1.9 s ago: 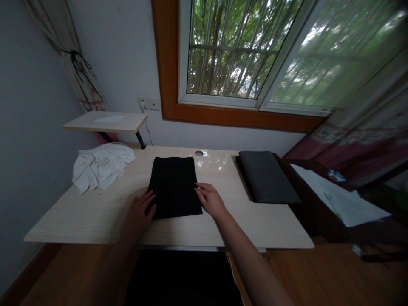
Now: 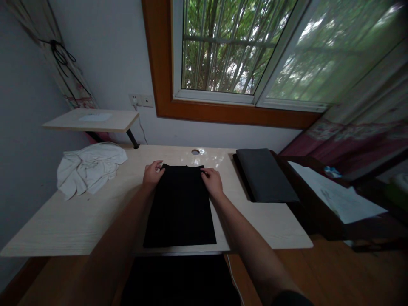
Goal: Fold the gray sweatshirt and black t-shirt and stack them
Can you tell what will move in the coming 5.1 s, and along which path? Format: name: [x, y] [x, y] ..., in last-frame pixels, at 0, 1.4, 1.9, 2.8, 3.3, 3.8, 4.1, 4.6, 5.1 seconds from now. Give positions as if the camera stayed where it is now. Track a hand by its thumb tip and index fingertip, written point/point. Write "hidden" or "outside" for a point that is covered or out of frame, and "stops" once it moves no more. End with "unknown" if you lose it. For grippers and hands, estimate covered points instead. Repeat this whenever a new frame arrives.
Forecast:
left hand: [163, 169]/[163, 163] [161, 167]/[157, 160] [163, 169]/[166, 163] [170, 175]/[171, 167] [170, 175]/[170, 166] [161, 171]/[159, 163] [153, 171]/[149, 159] [156, 170]/[159, 164] [153, 171]/[156, 165]
right hand: [203, 173]/[201, 169] [205, 170]/[200, 166] [202, 172]/[200, 166] [193, 178]/[193, 169] [196, 177]/[194, 169] [200, 177]/[197, 168] [205, 174]/[204, 164] stops

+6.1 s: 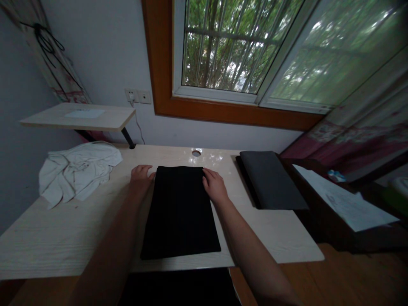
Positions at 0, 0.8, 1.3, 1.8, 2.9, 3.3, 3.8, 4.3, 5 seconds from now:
left hand: [153, 172]/[152, 167] [157, 171]/[158, 166] [158, 174]/[161, 170] [157, 174]/[160, 169] [157, 174]/[160, 168] [158, 172]/[162, 165] [170, 181]/[174, 172] [168, 180]/[171, 170] [161, 178]/[160, 168]
right hand: [205, 178]/[202, 169] [205, 178]/[201, 172] [204, 179]/[201, 172] [204, 179]/[201, 172] [204, 178]/[202, 172] [205, 179]/[202, 170] [192, 181]/[187, 171] [178, 181]/[179, 169] [202, 188]/[203, 175]

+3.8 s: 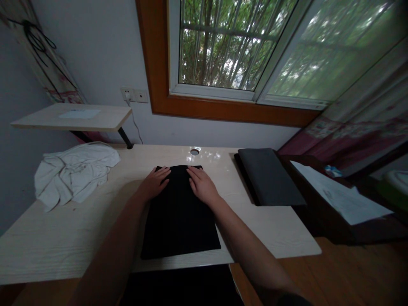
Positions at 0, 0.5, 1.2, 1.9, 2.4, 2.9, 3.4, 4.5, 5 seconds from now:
black t-shirt: [180, 210] [180, 209] [181, 207] [181, 207] [183, 206] [182, 185] [184, 184] [184, 199] [186, 210]
left hand: [168, 180]/[173, 171] [167, 179]/[169, 170] [160, 178]/[158, 167] [161, 198]/[151, 180] [167, 194]/[155, 178] [164, 172]/[153, 153] [160, 199]/[159, 175] [162, 196]/[154, 179] [163, 199]/[156, 180]
right hand: [191, 180]/[185, 170] [176, 180]/[178, 168] [201, 186]/[202, 174] [206, 199]/[208, 183] [203, 196]/[205, 180] [209, 173]/[206, 163] [214, 194]/[208, 195] [208, 192]/[209, 179] [206, 189]/[206, 180]

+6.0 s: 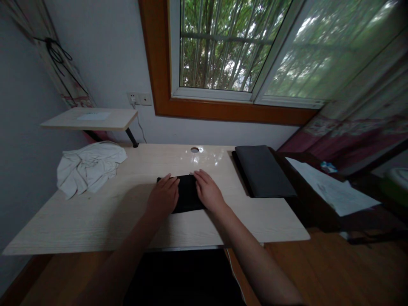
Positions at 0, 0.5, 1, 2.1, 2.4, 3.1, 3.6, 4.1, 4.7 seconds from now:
black t-shirt: [187, 194] [185, 194] [184, 194] [182, 190] [187, 192] [186, 203] stops
left hand: [176, 189]/[180, 180] [177, 191]/[176, 179] [159, 194]/[159, 183] [157, 209]/[168, 198] [156, 204]/[162, 190] [167, 193]/[171, 184] [174, 202]/[174, 187] [151, 199]/[155, 188] [159, 191]/[161, 184]
right hand: [198, 183]/[192, 174] [192, 189]/[193, 175] [209, 186]/[206, 176] [212, 206]/[205, 202] [219, 193]/[215, 191] [206, 181]/[203, 173] [193, 195]/[192, 182] [215, 193]/[212, 183] [210, 214]/[210, 208]

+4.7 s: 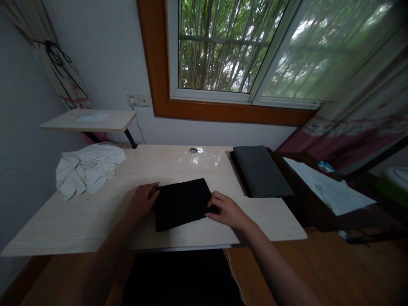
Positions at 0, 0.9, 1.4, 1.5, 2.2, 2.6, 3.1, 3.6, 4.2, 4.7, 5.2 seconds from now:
black t-shirt: [184, 203] [186, 203] [185, 202] [185, 200] [189, 200] [187, 199] [186, 199] [187, 196] [186, 202] [202, 193] [258, 158]
left hand: [158, 191]/[159, 184] [160, 207]/[168, 199] [164, 199]/[167, 189] [165, 199]/[167, 186] [177, 182]/[169, 172] [179, 185]/[167, 168] [175, 186]/[164, 167] [177, 188]/[163, 167] [177, 193]/[167, 167] [177, 187]/[169, 169] [175, 185]/[170, 169]
right hand: [208, 214]/[208, 209] [206, 194]/[205, 184] [203, 198]/[202, 186] [203, 197]/[201, 186] [202, 196]/[200, 185] [202, 196]/[202, 182] [198, 190]/[194, 188] [198, 188]/[204, 177] [197, 191]/[192, 193] [210, 182]/[208, 174] [263, 149]/[257, 152]

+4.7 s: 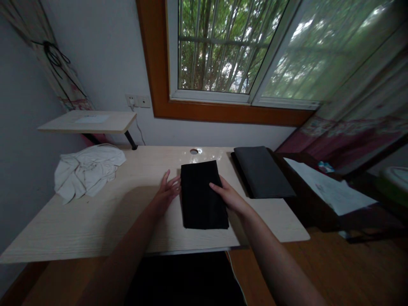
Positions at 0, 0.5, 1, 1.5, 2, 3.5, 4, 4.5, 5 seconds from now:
black t-shirt: [203, 195] [258, 159] [258, 162] [258, 165] hidden [257, 167] stops
left hand: [177, 189]/[169, 171] [176, 188]/[171, 171] [177, 189]/[174, 173] [177, 191]/[178, 177] [178, 191]/[179, 179] [178, 193]/[182, 182] stops
right hand: [211, 184]/[209, 175] [263, 150]/[258, 153] unknown

